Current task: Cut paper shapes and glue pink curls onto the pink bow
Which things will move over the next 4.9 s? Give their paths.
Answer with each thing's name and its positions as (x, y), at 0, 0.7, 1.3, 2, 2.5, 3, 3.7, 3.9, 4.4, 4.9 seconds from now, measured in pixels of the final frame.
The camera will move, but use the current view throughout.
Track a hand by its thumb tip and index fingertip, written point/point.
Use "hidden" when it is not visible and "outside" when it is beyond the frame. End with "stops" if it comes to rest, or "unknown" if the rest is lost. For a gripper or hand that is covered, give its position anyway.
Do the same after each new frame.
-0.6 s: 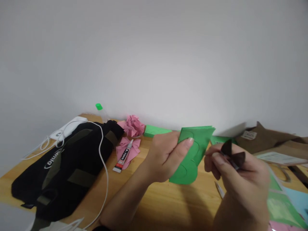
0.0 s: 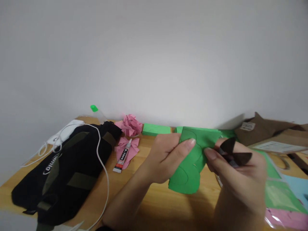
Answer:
folded green paper with drawn outlines: (193, 158) (200, 153) (207, 143) (210, 140) (207, 137) (206, 138) (199, 148) (199, 148) (198, 148) (199, 150)
black-bladed thread snips: (234, 156) (233, 132) (247, 131) (249, 132) (237, 133) (233, 135) (224, 139) (224, 140) (224, 140) (221, 141)
left hand: (194, 139)/(172, 158) (194, 133)/(184, 152) (218, 157)/(212, 158) (216, 155)/(210, 165) (217, 154)/(209, 166) (216, 154)/(215, 158) (198, 140)/(185, 155) (197, 140)/(185, 155) (197, 142)/(181, 158) (199, 146)/(183, 164)
right hand: (201, 149)/(211, 161) (208, 134)/(219, 143) (219, 131)/(224, 142) (221, 131)/(227, 142) (214, 132)/(223, 148) (212, 136)/(226, 155) (204, 143)/(227, 160) (202, 145)/(227, 159) (203, 148)/(223, 160) (201, 147)/(212, 157)

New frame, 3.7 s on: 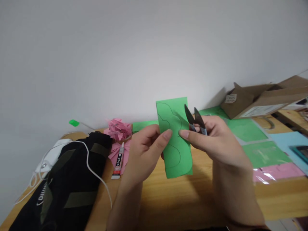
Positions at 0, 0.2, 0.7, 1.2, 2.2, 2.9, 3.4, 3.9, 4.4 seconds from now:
folded green paper with drawn outlines: (175, 137) (174, 137) (174, 138) (175, 140) (177, 142) (172, 138) (172, 136) (166, 131) (158, 129)
black-bladed thread snips: (196, 122) (195, 123) (194, 124) (193, 125) (196, 125) (187, 118) (184, 116) (215, 121) (191, 141)
left hand: (171, 130)/(163, 148) (171, 130)/(163, 148) (172, 132)/(161, 151) (173, 136)/(162, 158) (176, 139)/(163, 161) (169, 125)/(167, 139) (170, 122)/(165, 136) (159, 120)/(161, 135) (151, 116)/(154, 130)
right hand: (178, 132)/(203, 142) (175, 134)/(202, 141) (174, 138)/(199, 143) (175, 137)/(190, 142) (178, 137)/(199, 137) (170, 133)/(194, 137) (168, 129)/(192, 133) (225, 112)/(189, 128) (197, 129)/(169, 126)

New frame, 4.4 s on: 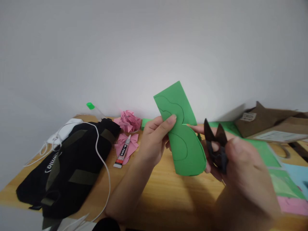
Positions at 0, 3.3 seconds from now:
folded green paper with drawn outlines: (180, 128) (185, 141)
left hand: (179, 114)/(174, 128) (175, 125)/(178, 145)

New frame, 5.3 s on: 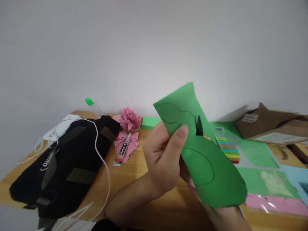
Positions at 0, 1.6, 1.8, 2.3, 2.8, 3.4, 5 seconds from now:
folded green paper with drawn outlines: (196, 145) (195, 143) (195, 143) (195, 143) (195, 142) (193, 140) (194, 139)

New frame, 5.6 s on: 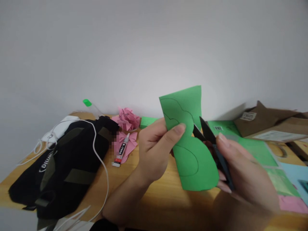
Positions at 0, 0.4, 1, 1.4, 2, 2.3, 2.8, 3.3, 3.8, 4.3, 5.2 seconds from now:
folded green paper with drawn outlines: (188, 138) (197, 146) (198, 147) (196, 147) (195, 147) (195, 149) (195, 149) (195, 149) (195, 151) (195, 153) (191, 154)
black-bladed thread snips: (213, 146) (214, 138) (209, 130) (208, 130) (207, 131) (212, 139) (212, 139) (211, 139) (211, 140) (211, 142) (213, 144)
left hand: (182, 125)/(185, 141) (194, 131)/(185, 153) (194, 130)/(186, 154) (192, 131)/(184, 152) (192, 131)/(192, 146) (194, 132)/(199, 148) (194, 133)/(196, 151) (194, 133)/(196, 152) (194, 134)/(193, 155) (196, 135)/(194, 159) (195, 137)/(178, 155)
right hand: (215, 136)/(215, 166) (214, 134)/(212, 161) (213, 136)/(215, 160) (212, 138)/(213, 160) (214, 140)/(212, 160) (216, 139)/(207, 161) (217, 138)/(206, 161) (217, 139)/(205, 160) (214, 140)/(211, 165) (217, 140)/(215, 168) (218, 139)/(214, 168)

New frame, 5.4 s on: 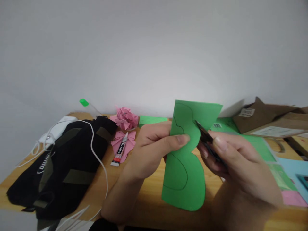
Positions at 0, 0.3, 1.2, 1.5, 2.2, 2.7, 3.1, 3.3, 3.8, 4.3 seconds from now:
folded green paper with drawn outlines: (187, 153) (187, 154) (187, 154) (185, 157) (183, 157) (183, 158) stops
left hand: (192, 135)/(173, 155) (193, 135)/(172, 154) (192, 136)/(170, 156) (191, 142)/(172, 157) (188, 142)/(177, 155) (187, 141)/(179, 154) (188, 141)/(179, 154) (188, 140)/(175, 154) (190, 141)/(175, 155) (191, 141)/(175, 155)
right hand: (213, 137)/(212, 166) (211, 138)/(211, 166) (211, 137)/(214, 166) (213, 140)/(220, 169) (212, 141)/(220, 168) (210, 142)/(220, 168) (208, 140)/(216, 168) (208, 139)/(219, 168) (208, 138)/(218, 166) (209, 137)/(217, 165)

